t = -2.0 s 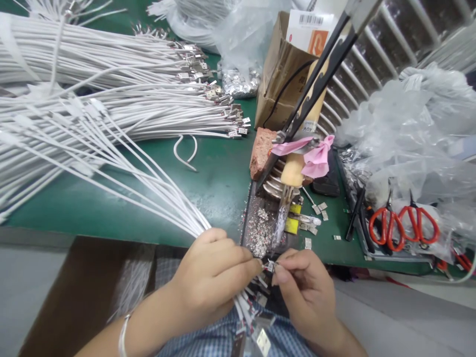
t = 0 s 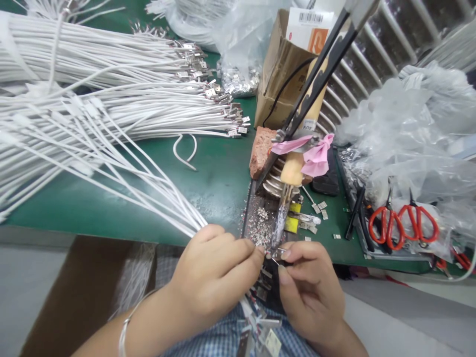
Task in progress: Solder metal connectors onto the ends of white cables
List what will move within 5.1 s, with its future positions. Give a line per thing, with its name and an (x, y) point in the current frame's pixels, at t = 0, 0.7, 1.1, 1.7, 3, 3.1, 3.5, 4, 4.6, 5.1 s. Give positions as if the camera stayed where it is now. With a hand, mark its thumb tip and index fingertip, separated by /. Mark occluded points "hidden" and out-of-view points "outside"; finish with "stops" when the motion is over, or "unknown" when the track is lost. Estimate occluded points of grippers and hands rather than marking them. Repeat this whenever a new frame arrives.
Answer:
left hand: (252, 263)/(263, 256) (254, 263)/(262, 258) (253, 264)/(259, 262) (256, 264)/(262, 260) (253, 266)/(261, 262) (252, 266)/(260, 263) (253, 268)/(259, 265) (256, 266)/(261, 265) stops

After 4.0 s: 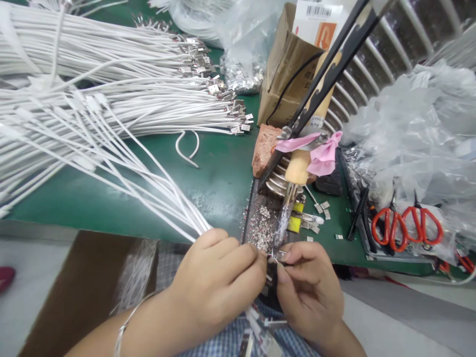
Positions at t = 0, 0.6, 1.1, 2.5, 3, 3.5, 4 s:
bunch of white cables with metal connectors: (173, 201) (172, 202) (174, 201) (175, 192) (175, 193) stops
red-handled scissors: (390, 221) (390, 221) (390, 221) (357, 295) (285, 300) (285, 300) (287, 294)
left hand: (259, 266)/(263, 264) (254, 269)/(265, 263) (255, 266)/(265, 262) (247, 264)/(262, 262) stops
right hand: (283, 273)/(284, 281) (283, 267)/(285, 277) (285, 269)/(286, 278) (344, 285)/(340, 261) (285, 327)/(279, 289) (289, 311)/(280, 285) (294, 295)/(283, 281)

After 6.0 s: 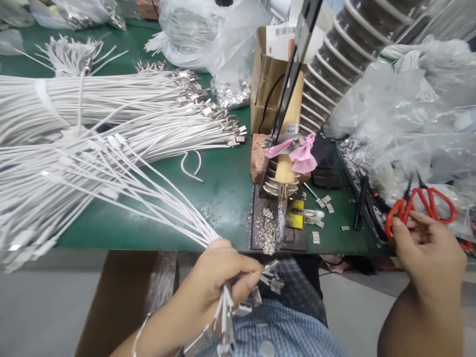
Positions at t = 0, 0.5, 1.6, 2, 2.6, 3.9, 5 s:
bunch of white cables with metal connectors: (181, 212) (193, 207) (192, 211) (191, 212) (190, 211) (187, 213) (187, 214)
thin solder wire: hidden hidden (298, 254) (289, 257) (284, 255) (283, 256) hidden
left hand: (253, 275)/(263, 282) (263, 277)/(272, 277) (260, 267)/(272, 267) (261, 263)/(273, 262) (262, 262)/(273, 260) (260, 264)/(272, 265) (260, 265)/(273, 266)
right hand: (393, 221)/(401, 217) (289, 276)/(279, 260) (304, 266)/(306, 267) (295, 268)/(295, 271) (293, 266)/(291, 268) (291, 266)/(290, 271) (290, 266)/(288, 272)

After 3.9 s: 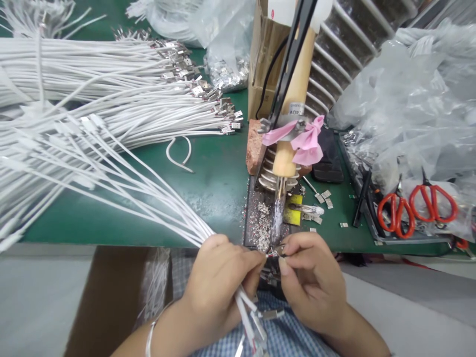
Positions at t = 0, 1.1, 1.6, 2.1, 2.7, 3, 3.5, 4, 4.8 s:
bunch of white cables with metal connectors: (170, 208) (169, 209) (168, 210) (168, 210) (173, 207) (174, 206) (172, 205) (174, 201) (175, 199)
thin solder wire: (277, 256) hidden (281, 264) hidden hidden hidden (293, 258) (281, 254) hidden
left hand: (252, 263)/(265, 266) (252, 265)/(266, 267) (253, 269)/(267, 270) (258, 273)/(268, 272) (257, 278)/(267, 279) (252, 282)/(270, 278) (249, 270)/(267, 269) (244, 263)/(265, 261) (245, 256)/(265, 256)
right hand: (286, 266)/(284, 273) (285, 266)/(282, 275) (288, 273)/(288, 283) (283, 311)/(276, 310) (288, 275)/(288, 275) (286, 273)/(287, 275) (300, 270)/(301, 276) (287, 264)/(285, 269) (285, 259)/(284, 265)

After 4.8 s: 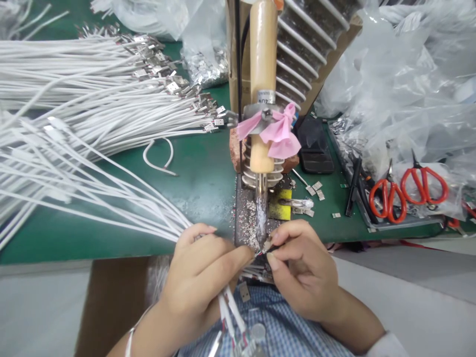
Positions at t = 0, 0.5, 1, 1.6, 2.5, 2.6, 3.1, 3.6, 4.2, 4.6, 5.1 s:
thin solder wire: hidden hidden (262, 254) (261, 255) hidden hidden hidden hidden hidden (277, 259) hidden
left hand: (233, 259)/(253, 257) (234, 260)/(252, 258) (231, 264)/(252, 260) (232, 265)/(252, 262) (232, 263)/(252, 259) (232, 264)/(252, 259) (233, 263)/(254, 259) (230, 265)/(255, 262) (240, 265)/(253, 262) (242, 266)/(254, 267) (239, 270)/(254, 274)
right hand: (275, 257)/(272, 265) (275, 258)/(272, 265) (273, 259)/(270, 268) (272, 258)/(269, 264) (274, 264)/(273, 271) (274, 264)/(273, 271) (275, 264)/(275, 271) (275, 268)/(275, 274) (281, 275)/(282, 283) (284, 265)/(279, 269) (276, 271)/(253, 272)

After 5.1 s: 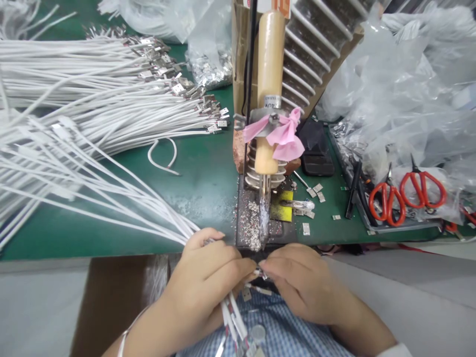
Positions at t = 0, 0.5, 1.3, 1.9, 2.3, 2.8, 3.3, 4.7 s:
left hand: (241, 269)/(255, 274) (240, 273)/(255, 276) (242, 261)/(255, 260) (240, 257)/(253, 256) (240, 259)/(254, 257) (241, 261)/(254, 260) (245, 266)/(255, 266) (240, 270)/(258, 273)
right hand: (277, 271)/(254, 272) (280, 267)/(267, 259) (282, 267)/(279, 258) (278, 255)/(269, 258) (279, 256)/(270, 260) (277, 261)/(267, 265) (286, 277)/(283, 279) (283, 272)/(278, 265)

